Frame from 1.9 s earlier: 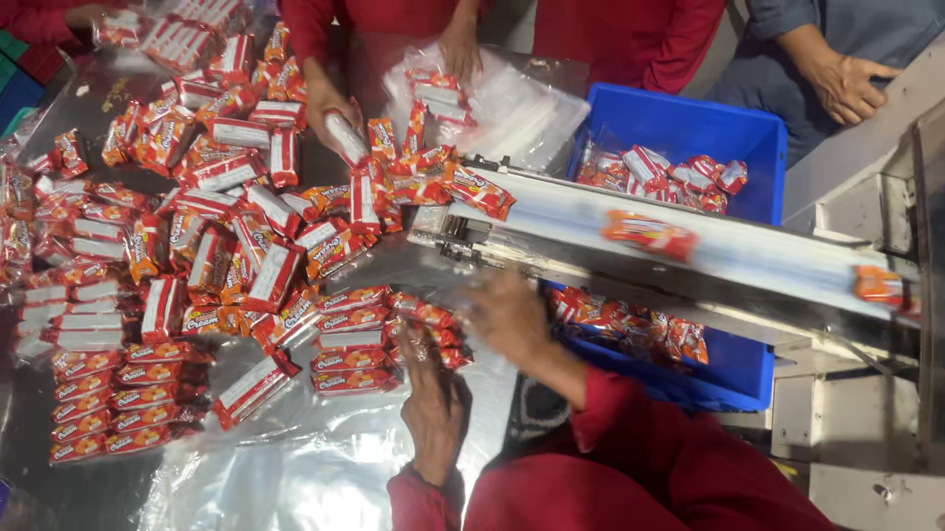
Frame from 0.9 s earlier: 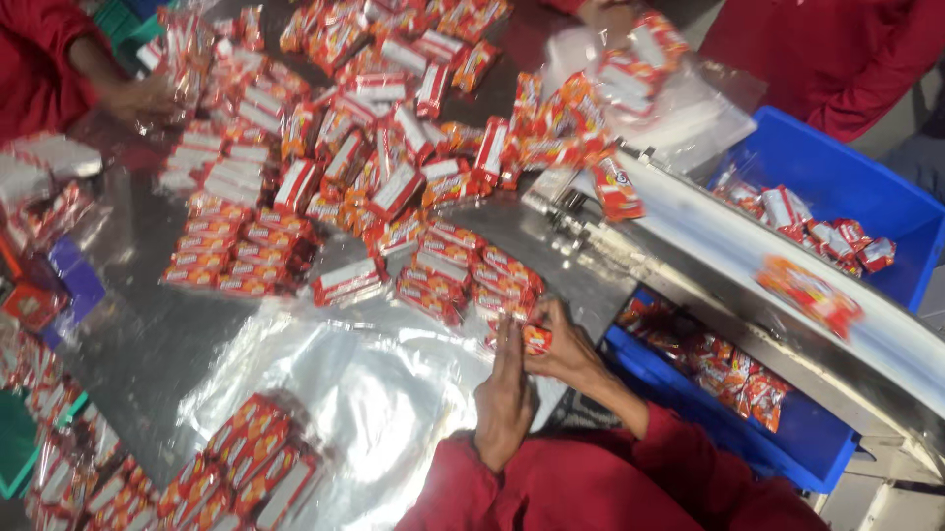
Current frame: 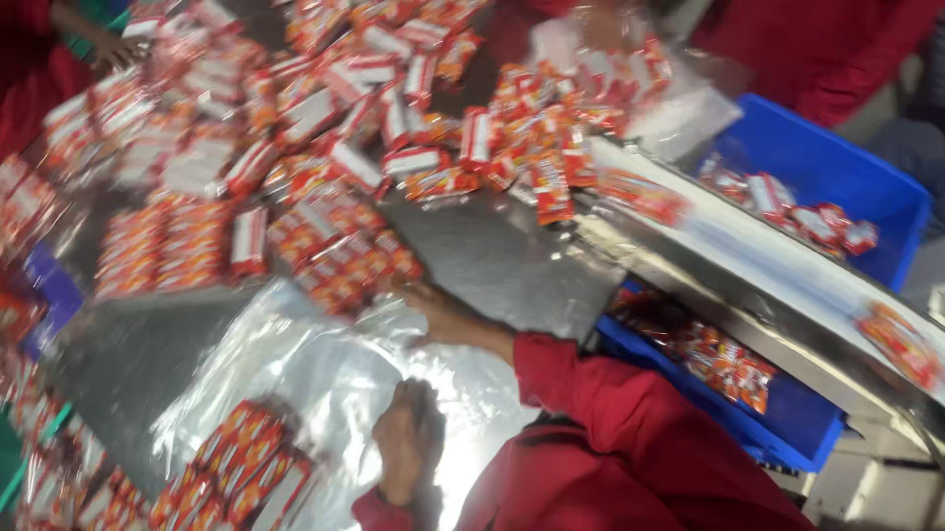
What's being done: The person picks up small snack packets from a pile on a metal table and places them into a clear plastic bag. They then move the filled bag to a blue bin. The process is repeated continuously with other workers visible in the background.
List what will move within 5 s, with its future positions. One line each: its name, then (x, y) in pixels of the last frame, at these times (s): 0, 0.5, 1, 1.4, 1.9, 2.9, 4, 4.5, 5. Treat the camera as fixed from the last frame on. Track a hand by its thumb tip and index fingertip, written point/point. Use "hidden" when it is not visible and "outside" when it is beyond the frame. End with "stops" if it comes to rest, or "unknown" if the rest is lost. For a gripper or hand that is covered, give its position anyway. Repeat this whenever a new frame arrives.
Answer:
clear plastic bag of snack packets: hidden hidden hidden (430, 370) (412, 371) (425, 370) (500, 296) (518, 272) (521, 268)
bunch of orange snack packets: hidden (570, 159) (522, 152) (452, 237) (484, 269) (418, 378) (495, 294) (522, 267) (522, 267)
bunch of orange snack packets: hidden hidden hidden hidden hidden hidden hidden (692, 217) (616, 156)
left hand: (430, 400)/(428, 390) (455, 388)/(458, 372) (444, 397)/(449, 393) (458, 414)/(444, 387) (440, 399)/(440, 394) (468, 443)/(449, 367) (502, 354)/(494, 332) (522, 345)/(513, 314) (522, 359)/(523, 319)
right hand: (407, 349)/(389, 284) (562, 191)/(571, 146) (526, 175)/(540, 137) (462, 263)/(450, 211) (491, 307)/(494, 253) (465, 403)/(447, 387) (517, 350)/(533, 325) (574, 157)/(567, 141) (614, 199)/(636, 142)

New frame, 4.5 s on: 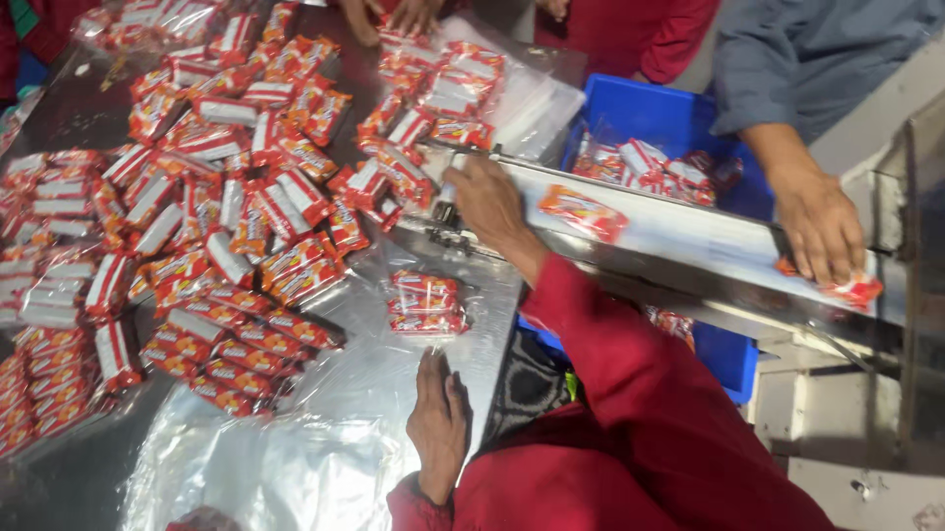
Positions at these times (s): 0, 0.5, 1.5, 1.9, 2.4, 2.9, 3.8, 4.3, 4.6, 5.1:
clear plastic bag of snack packets: (431, 305) (440, 298) (384, 328) (420, 327) (423, 338) (427, 320) (408, 322) (424, 316) (418, 314) (407, 320)
bunch of orange snack packets: (427, 302) (427, 302) (353, 310) (389, 298) (389, 298) (389, 298) (389, 298) (389, 298) (389, 298) hidden
bunch of orange snack packets: (582, 214) (494, 175) (362, 356) (383, 346) (383, 346) (383, 346) (383, 346) (383, 346) (383, 346) hidden
bunch of orange snack packets: hidden hidden hidden (510, 177) (509, 165) (490, 347) (450, 322) (450, 322) (435, 319) (417, 323)
bunch of orange snack packets: hidden hidden hidden hidden hidden hidden (473, 177) (498, 309) (489, 363) (416, 368)
left hand: (450, 377)/(437, 347) (457, 389)/(450, 349) (455, 394)/(444, 345) (463, 398)/(483, 353) (451, 391)/(436, 349) (458, 391)/(422, 340) (459, 381)/(451, 366) (452, 389)/(437, 356) (473, 408)/(433, 361) (473, 403)/(478, 351)
right hand: (461, 182)/(450, 169) (504, 214)/(507, 158) (416, 371)/(395, 334) (508, 203)/(507, 166) (508, 186)/(513, 139) (515, 354)/(477, 324) (483, 196)/(476, 164) (496, 320)/(486, 283) (479, 370)/(492, 340) (460, 369)/(459, 330)

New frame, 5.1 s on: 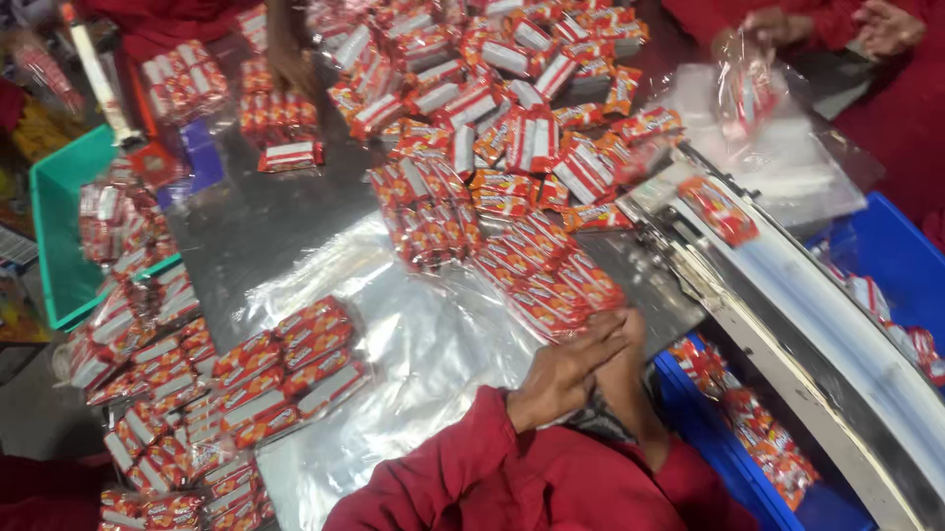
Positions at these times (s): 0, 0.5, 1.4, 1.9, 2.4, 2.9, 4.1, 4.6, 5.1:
clear plastic bag of snack packets: (549, 277) (438, 180) (308, 80) stops
clear plastic bag of snack packets: hidden hidden hidden (434, 319) (451, 335) (468, 321) (511, 300) (575, 281) (581, 296)
bunch of orange snack packets: hidden hidden (491, 153) (524, 263) (598, 271) (736, 180) (577, 286) (598, 226) (598, 226)
left hand: (580, 375)/(622, 338) (509, 285)/(521, 249) (485, 307)/(478, 282) (463, 364)/(451, 343) (436, 372)/(438, 362) (482, 369)/(481, 364) (520, 382)/(541, 329) (552, 361)/(562, 325) (552, 382)/(566, 340)
right hand: (577, 344)/(599, 313) (464, 244)/(452, 205) (502, 212)/(496, 177) (552, 301)/(552, 271) (544, 313)/(557, 269) (671, 212)/(717, 152) (521, 313)/(527, 277) (671, 206)/(699, 167) (672, 202)/(699, 185)

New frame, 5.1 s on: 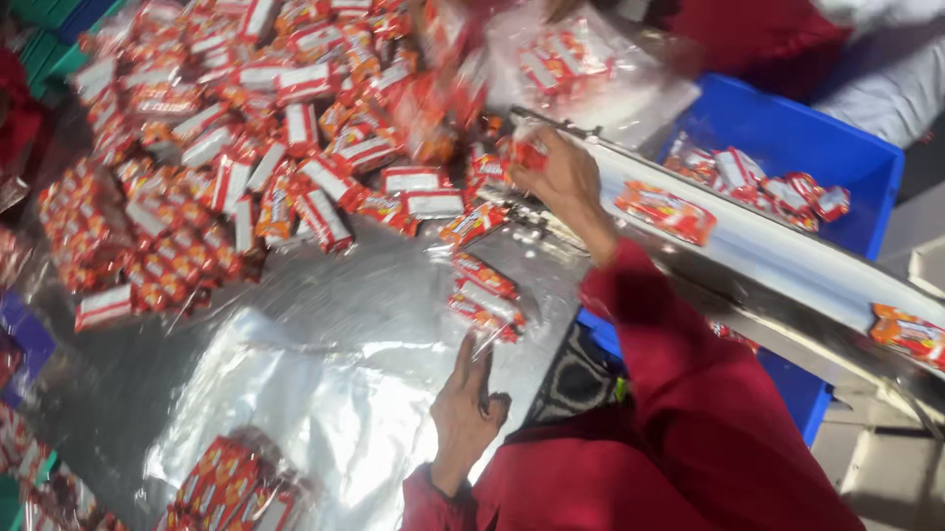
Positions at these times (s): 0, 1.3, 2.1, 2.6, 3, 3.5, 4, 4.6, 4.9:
clear plastic bag of snack packets: (480, 299) (426, 320) (426, 303) (413, 307) (439, 296) (417, 294) (424, 304) (380, 303) (260, 309)
bunch of orange snack packets: (524, 152) (384, 323) (384, 323) (384, 323) (384, 323) (384, 323) (384, 323) hidden hidden
bunch of orange snack packets: hidden (664, 214) (629, 155) (485, 334) (475, 300) (460, 287) (464, 292) (408, 291) (304, 300)
bunch of orange snack packets: hidden hidden hidden hidden (803, 264) (642, 178) (488, 344) (400, 329) (274, 342)
left hand: (492, 395)/(486, 348) (454, 389)/(440, 333) (435, 383)/(432, 332) (469, 379)/(461, 332) (471, 330)/(462, 296) (473, 375)/(483, 327) (482, 378)/(446, 326) (415, 417)/(399, 398) (395, 417)/(394, 406)
right hand: (515, 173)/(532, 145) (541, 301)/(543, 270) (600, 192)/(615, 135) (480, 354)/(456, 318) (490, 308)/(502, 263) (622, 206)/(633, 162) (484, 353)/(496, 311) (444, 316)/(450, 266) (435, 337)/(406, 302)

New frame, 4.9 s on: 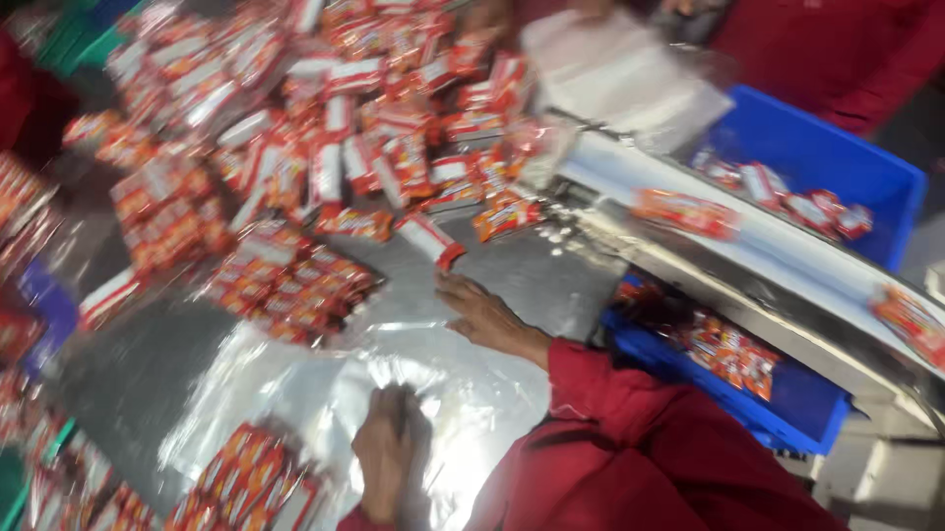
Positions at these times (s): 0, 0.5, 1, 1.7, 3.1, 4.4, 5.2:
clear plastic bag of snack packets: hidden hidden (379, 379) (402, 363) (473, 298) (446, 281) (426, 289)
bunch of orange snack packets: (685, 212) (594, 168) (623, 158) (432, 333) (484, 290) (456, 256) (434, 259)
bunch of orange snack packets: hidden hidden hidden hidden (701, 227) (440, 295) (417, 307)
left hand: (407, 400)/(406, 390) (421, 400)/(399, 381) (406, 403)/(400, 390) (414, 371)/(412, 365) (492, 347)/(490, 316) (516, 353)/(511, 295) (482, 340)/(469, 285)
right hand: (447, 324)/(421, 287) (612, 192)/(612, 161) (608, 190)/(615, 139) (454, 366)/(439, 299) (563, 262)/(571, 230) (487, 312)/(489, 281) (682, 205)/(696, 174)

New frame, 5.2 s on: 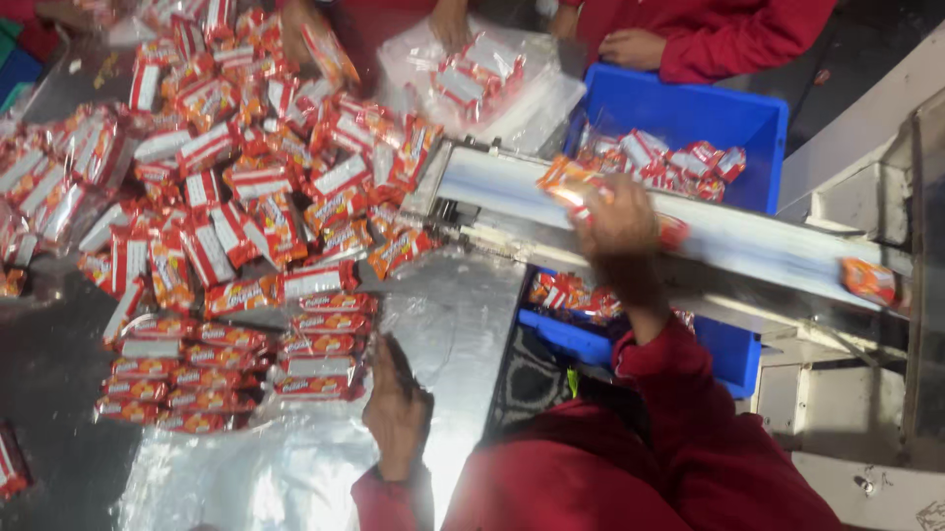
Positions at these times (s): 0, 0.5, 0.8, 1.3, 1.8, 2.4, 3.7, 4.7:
clear plastic bag of snack packets: (347, 348) (358, 343) (364, 340) (355, 358) (355, 332) (365, 320) (68, 398) (68, 398)
bunch of orange snack packets: (331, 323) (331, 323) (331, 323) (331, 323) (315, 306) (317, 297) hidden hidden
bunch of orange snack packets: (317, 378) (317, 378) (317, 378) (317, 378) (333, 366) (335, 357) hidden hidden
bunch of orange snack packets: (576, 184) (523, 176) (449, 365) (400, 330) (396, 311) (397, 311) hidden hidden
bunch of orange snack packets: hidden hidden hidden (474, 189) (417, 168) (448, 340) hidden hidden
red and white snack packet: hidden hidden hidden hidden hidden hidden (351, 355) (524, 156)
left hand: (413, 386)/(384, 335) (418, 379)/(387, 345) (434, 387)/(380, 345) (456, 388)/(424, 339) (419, 365)/(390, 340) (414, 379)/(384, 349) (368, 459)/(364, 452) (394, 430)/(398, 425)
right hand: (566, 208)/(567, 178) (524, 216)/(531, 143) (477, 377)/(437, 341) (408, 350)/(412, 304) (438, 194)/(417, 165) (456, 348)/(433, 302) (373, 363)/(342, 350) (531, 208)/(522, 140)

